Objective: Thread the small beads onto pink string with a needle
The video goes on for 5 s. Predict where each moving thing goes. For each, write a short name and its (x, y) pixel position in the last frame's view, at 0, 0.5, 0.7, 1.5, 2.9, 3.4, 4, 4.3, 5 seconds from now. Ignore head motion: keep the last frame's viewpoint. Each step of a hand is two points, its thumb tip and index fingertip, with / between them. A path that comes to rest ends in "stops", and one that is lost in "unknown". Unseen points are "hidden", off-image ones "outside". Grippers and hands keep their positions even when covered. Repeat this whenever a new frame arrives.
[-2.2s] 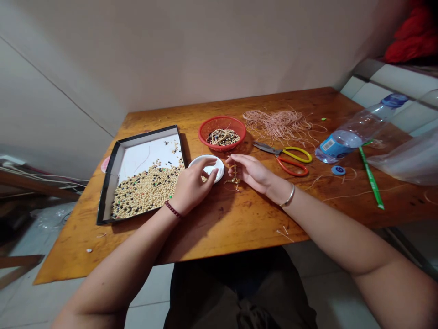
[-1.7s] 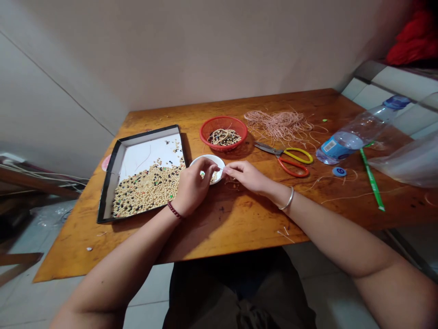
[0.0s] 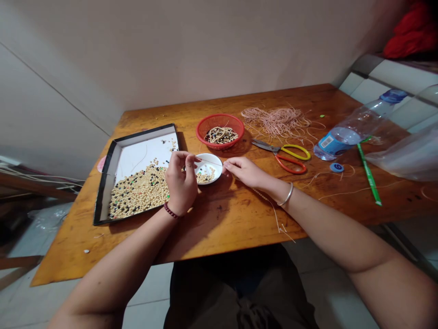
pink string threaded with beige beads: (261, 195) (262, 196) (262, 196) (262, 195) (250, 187) (238, 171) (251, 161) (236, 166) (231, 180)
left hand: (192, 156)/(194, 160) (190, 154)/(192, 159) (189, 154)/(192, 159) (193, 154)/(193, 154) (217, 174)/(212, 173) (270, 201)/(263, 198) (264, 176)/(259, 180) (229, 159)/(223, 162) (216, 169)/(220, 168)
right hand: (221, 164)/(223, 174) (222, 164)/(223, 174) (222, 164)/(223, 174) (225, 162)/(225, 171) (228, 160)/(226, 162) (242, 146)/(241, 148) (249, 135)/(250, 138) (253, 127)/(249, 130) (224, 159)/(220, 153)

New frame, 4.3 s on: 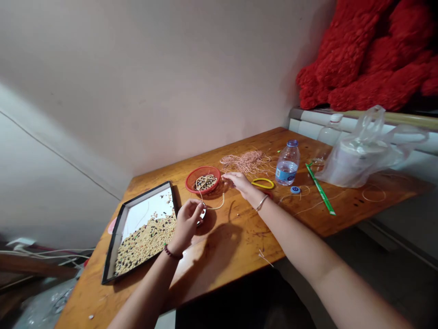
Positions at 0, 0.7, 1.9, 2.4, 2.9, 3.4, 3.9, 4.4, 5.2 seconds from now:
pink string threaded with beige beads: (215, 207) (211, 219) (210, 223) (212, 220) (211, 214) (212, 225) (213, 221) (213, 219) (218, 219)
left hand: (205, 204)/(204, 207) (199, 213)/(203, 211) (203, 216)/(206, 216) (197, 212)/(199, 212) (187, 212)/(184, 211) (204, 219)/(203, 206) (202, 213)/(207, 214) (200, 212)/(204, 214) (199, 213)/(203, 212)
right hand: (223, 176)/(222, 178) (203, 204)/(203, 199) (201, 220)/(199, 213) (201, 205)/(205, 213) (203, 202)/(205, 209) (206, 205)/(206, 207) (204, 205)/(206, 208) (205, 201)/(204, 206) (205, 200)/(207, 207)

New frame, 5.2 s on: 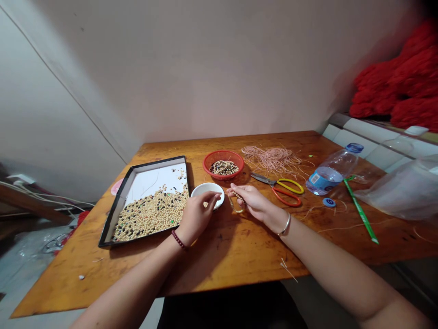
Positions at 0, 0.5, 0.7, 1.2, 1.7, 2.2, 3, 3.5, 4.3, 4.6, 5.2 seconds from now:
pink string threaded with beige beads: (240, 208) (232, 211) (233, 203) (232, 198) (231, 192) (237, 199) (233, 212) (240, 203) (250, 213) stops
left hand: (221, 196)/(222, 196) (219, 195)/(219, 204) (220, 193)/(220, 201) (219, 194)/(218, 198) (215, 189)/(216, 196) (221, 198)/(221, 200) (225, 202)/(223, 203) (210, 187)/(208, 191) (214, 194)/(212, 197) (218, 198)/(217, 199) (222, 201)/(220, 201)
right hand: (229, 184)/(227, 193) (227, 186)/(226, 196) (228, 185)/(226, 195) (230, 184)/(227, 191) (245, 171)/(238, 179) (241, 172)/(239, 184) (221, 198)/(223, 208) (233, 183)/(235, 194) (233, 200)/(235, 209) (233, 187)/(230, 191) (245, 182)/(245, 174)

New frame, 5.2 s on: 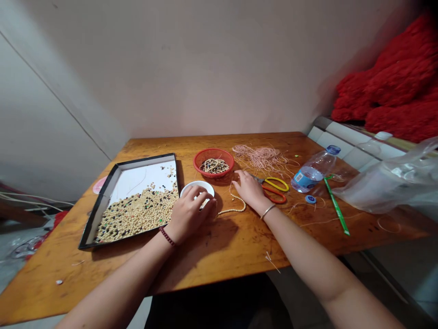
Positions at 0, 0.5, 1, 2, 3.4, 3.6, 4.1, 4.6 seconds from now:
pink string threaded with beige beads: (237, 209) (234, 210) (235, 210) (220, 215) (224, 215) (227, 213) stops
left hand: (211, 200)/(210, 200) (213, 201)/(211, 201) (221, 214)/(218, 215) (206, 194)/(205, 197) (201, 196)/(203, 196) (207, 192)/(209, 193) (207, 196)/(210, 196) (204, 197)/(203, 190)
right hand: (234, 181)/(235, 173) (235, 202)/(233, 200) (226, 191)/(224, 192) (211, 195)/(219, 207) (210, 200)/(209, 201) (212, 195)/(211, 194) (213, 191)/(210, 197) (219, 185)/(220, 189)

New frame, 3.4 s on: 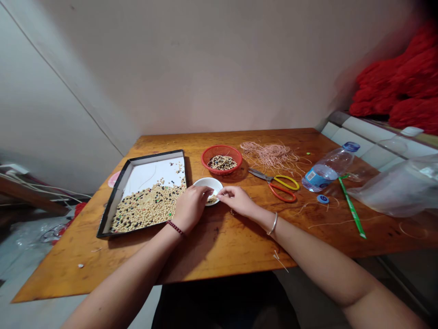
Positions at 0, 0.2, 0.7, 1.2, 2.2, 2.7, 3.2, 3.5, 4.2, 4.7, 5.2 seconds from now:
left hand: (209, 192)/(210, 192) (215, 188)/(217, 189) (215, 192)/(217, 192) (212, 193)/(211, 186) (215, 200)/(213, 202) (216, 198)/(212, 200) (214, 191)/(214, 192) (214, 190)/(214, 191) (214, 189)/(215, 191) (214, 189)/(214, 191) (213, 186)/(213, 183)
right hand: (217, 196)/(216, 197) (219, 190)/(218, 189) (221, 187)/(218, 193) (226, 181)/(227, 185) (219, 190)/(219, 193) (221, 190)/(222, 194) (225, 193)/(228, 198) (225, 194)/(228, 199) (225, 194)/(226, 198) (224, 194)/(226, 198) (222, 189)/(223, 194)

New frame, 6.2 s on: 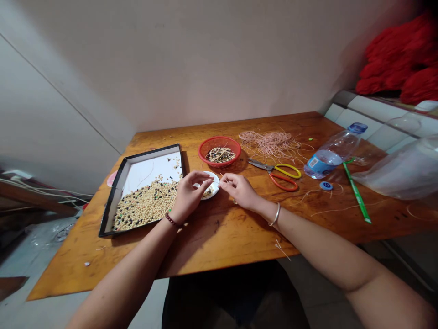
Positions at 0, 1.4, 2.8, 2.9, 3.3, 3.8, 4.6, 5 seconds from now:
left hand: (214, 181)/(210, 178) (209, 176)/(204, 172) (215, 182)/(214, 184) (212, 181)/(213, 182) (215, 190)/(212, 179) (213, 195)/(211, 187) (214, 194)/(210, 195) (213, 194)/(209, 196)

